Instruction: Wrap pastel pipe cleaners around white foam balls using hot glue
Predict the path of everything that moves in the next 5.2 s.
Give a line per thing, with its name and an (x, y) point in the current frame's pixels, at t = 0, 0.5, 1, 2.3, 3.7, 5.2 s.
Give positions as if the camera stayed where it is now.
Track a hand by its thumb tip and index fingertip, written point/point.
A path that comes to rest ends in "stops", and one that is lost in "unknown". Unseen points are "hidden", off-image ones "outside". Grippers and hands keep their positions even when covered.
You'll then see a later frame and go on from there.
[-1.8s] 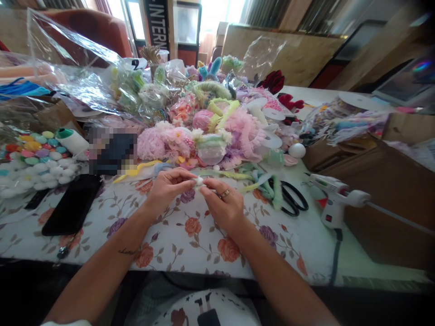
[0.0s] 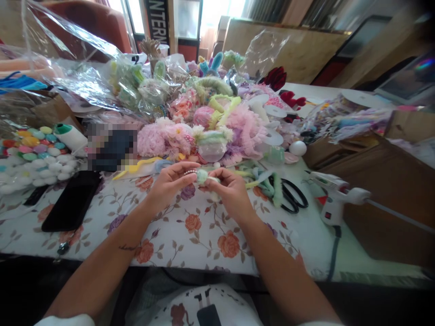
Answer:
white hot glue gun: (337, 193) (337, 193) (337, 193) (346, 196) (233, 207) (231, 207)
foam ball piece with pastel pipe cleaner: (202, 177) (200, 178) (199, 179) (196, 178) (193, 177) (192, 177)
left hand: (197, 174)/(200, 167) (198, 177)/(200, 172) (198, 176)/(199, 176) (194, 172)/(191, 170) stops
right hand: (204, 179)/(210, 180) (202, 179)/(207, 181) (200, 181)/(206, 183) (337, 209)/(349, 209) (215, 213)/(214, 224) (214, 214)/(217, 228)

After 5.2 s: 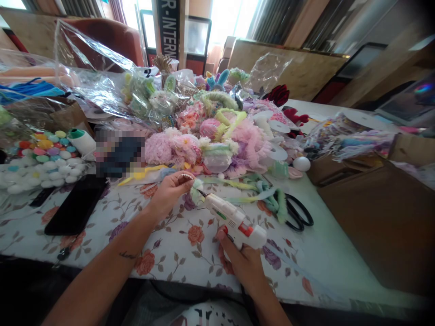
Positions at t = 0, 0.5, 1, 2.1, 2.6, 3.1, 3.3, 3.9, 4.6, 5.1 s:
white hot glue gun: (238, 223) (238, 223) (239, 223) (249, 222) (357, 221) (345, 214) stops
foam ball piece with pastel pipe cleaner: (197, 187) (196, 187) (196, 187) (192, 183) (197, 188) (200, 189) (198, 188) (200, 188) (202, 189) (205, 193)
left hand: (197, 180)/(195, 183) (196, 179)/(194, 183) (197, 179)/(194, 182) (193, 176)/(188, 175) (197, 182)/(192, 179) (198, 181)/(195, 180) (198, 180)/(195, 179) (200, 181)/(196, 182) (201, 184)/(200, 187) (202, 187)/(202, 190)
right hand: (218, 227)/(220, 242) (219, 227)/(220, 240) (220, 227)/(220, 238) (232, 228)/(228, 226) (332, 222)/(331, 230) (343, 230)/(340, 235) (243, 208)/(243, 212) (204, 199)/(208, 192) (214, 200)/(207, 198) (214, 200)/(210, 200)

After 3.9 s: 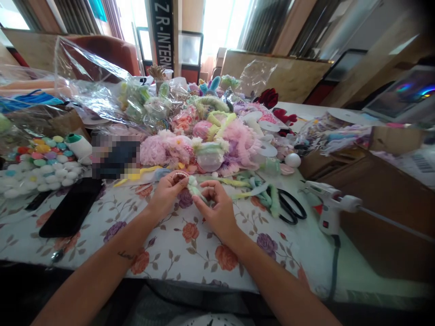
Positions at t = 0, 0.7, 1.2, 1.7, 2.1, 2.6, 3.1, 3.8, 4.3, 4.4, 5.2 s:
foam ball piece with pastel pipe cleaner: (192, 184) (194, 185) (197, 188) (198, 190) (200, 192) (203, 185) (200, 188) (198, 192) stops
left hand: (192, 177)/(189, 178) (193, 179)/(192, 183) (194, 182)/(195, 185) (195, 185)/(196, 188) (198, 185)/(198, 188) (196, 180)/(200, 177) (196, 181)/(196, 183) (196, 185)/(200, 186) (203, 188)/(203, 186) stops
right hand: (196, 194)/(200, 187) (206, 194)/(200, 193) (206, 193)/(202, 194) (205, 191)/(206, 193) (204, 192)/(208, 194) (208, 186)/(212, 189) (206, 198)/(201, 196) (207, 200)/(196, 197) (206, 199)/(197, 197) (207, 198)/(198, 197) (205, 198)/(201, 198)

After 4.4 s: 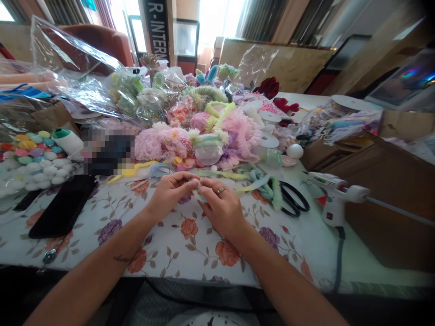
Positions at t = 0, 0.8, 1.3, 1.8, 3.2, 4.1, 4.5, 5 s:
foam ball piece with pastel pipe cleaner: (197, 188) (198, 186) (201, 186) (197, 185) (201, 177) (194, 176) (185, 171) (186, 175)
left hand: (199, 181)/(200, 181) (198, 181)/(200, 181) (199, 183)/(202, 183) (203, 188)/(203, 182) (199, 181)/(198, 171) (192, 174)/(185, 176) (185, 168)/(178, 169) (185, 173)/(179, 172)
right hand: (205, 193)/(196, 192) (203, 193)/(199, 193) (199, 185)/(205, 187) (202, 182)/(208, 186) (206, 178)/(210, 182) (204, 191)/(197, 193) (212, 202)/(211, 194) (326, 203)/(333, 208)

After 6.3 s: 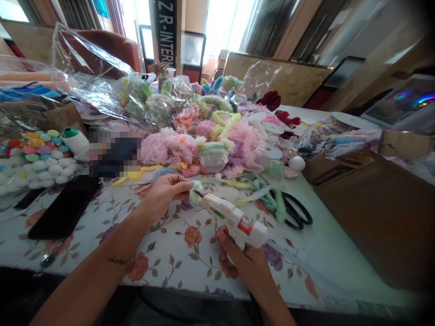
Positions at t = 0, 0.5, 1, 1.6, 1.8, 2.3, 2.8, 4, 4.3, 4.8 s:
white hot glue gun: (237, 222) (240, 221) (244, 219) (239, 221) (238, 221) (244, 220) (241, 221) (246, 221) (249, 222) (369, 217)
right hand: (218, 230)/(223, 255) (220, 229)/(225, 253) (222, 227)/(224, 248) (219, 228)/(225, 254) (218, 229)/(223, 254) (222, 227)/(226, 252) (220, 229)/(225, 254) (223, 229)/(226, 251) (224, 227)/(219, 230) (332, 218)/(331, 225)

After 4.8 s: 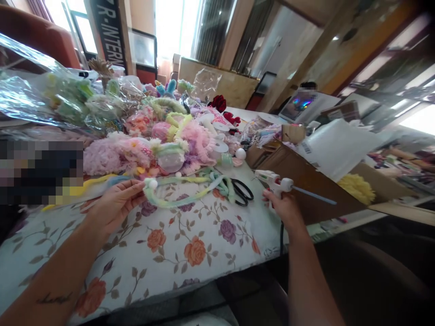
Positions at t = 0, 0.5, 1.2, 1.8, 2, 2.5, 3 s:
white hot glue gun: (275, 185) (262, 182) stops
foam ball piece with pastel pipe cleaner: (150, 186) (152, 186) (149, 182) (153, 186) (154, 189) (159, 189) (162, 194)
left hand: (149, 184)/(144, 183) (149, 181)/(144, 185) (146, 178)/(143, 182) (150, 182)/(147, 186) (152, 184)/(148, 187) (156, 189)/(152, 193) (160, 193)/(155, 197)
right hand: (263, 191)/(263, 196) (264, 195)/(271, 205) (150, 199)/(159, 186) (163, 193)/(158, 193) (164, 191)/(159, 192) (164, 191)/(166, 192) (165, 195)/(172, 192)

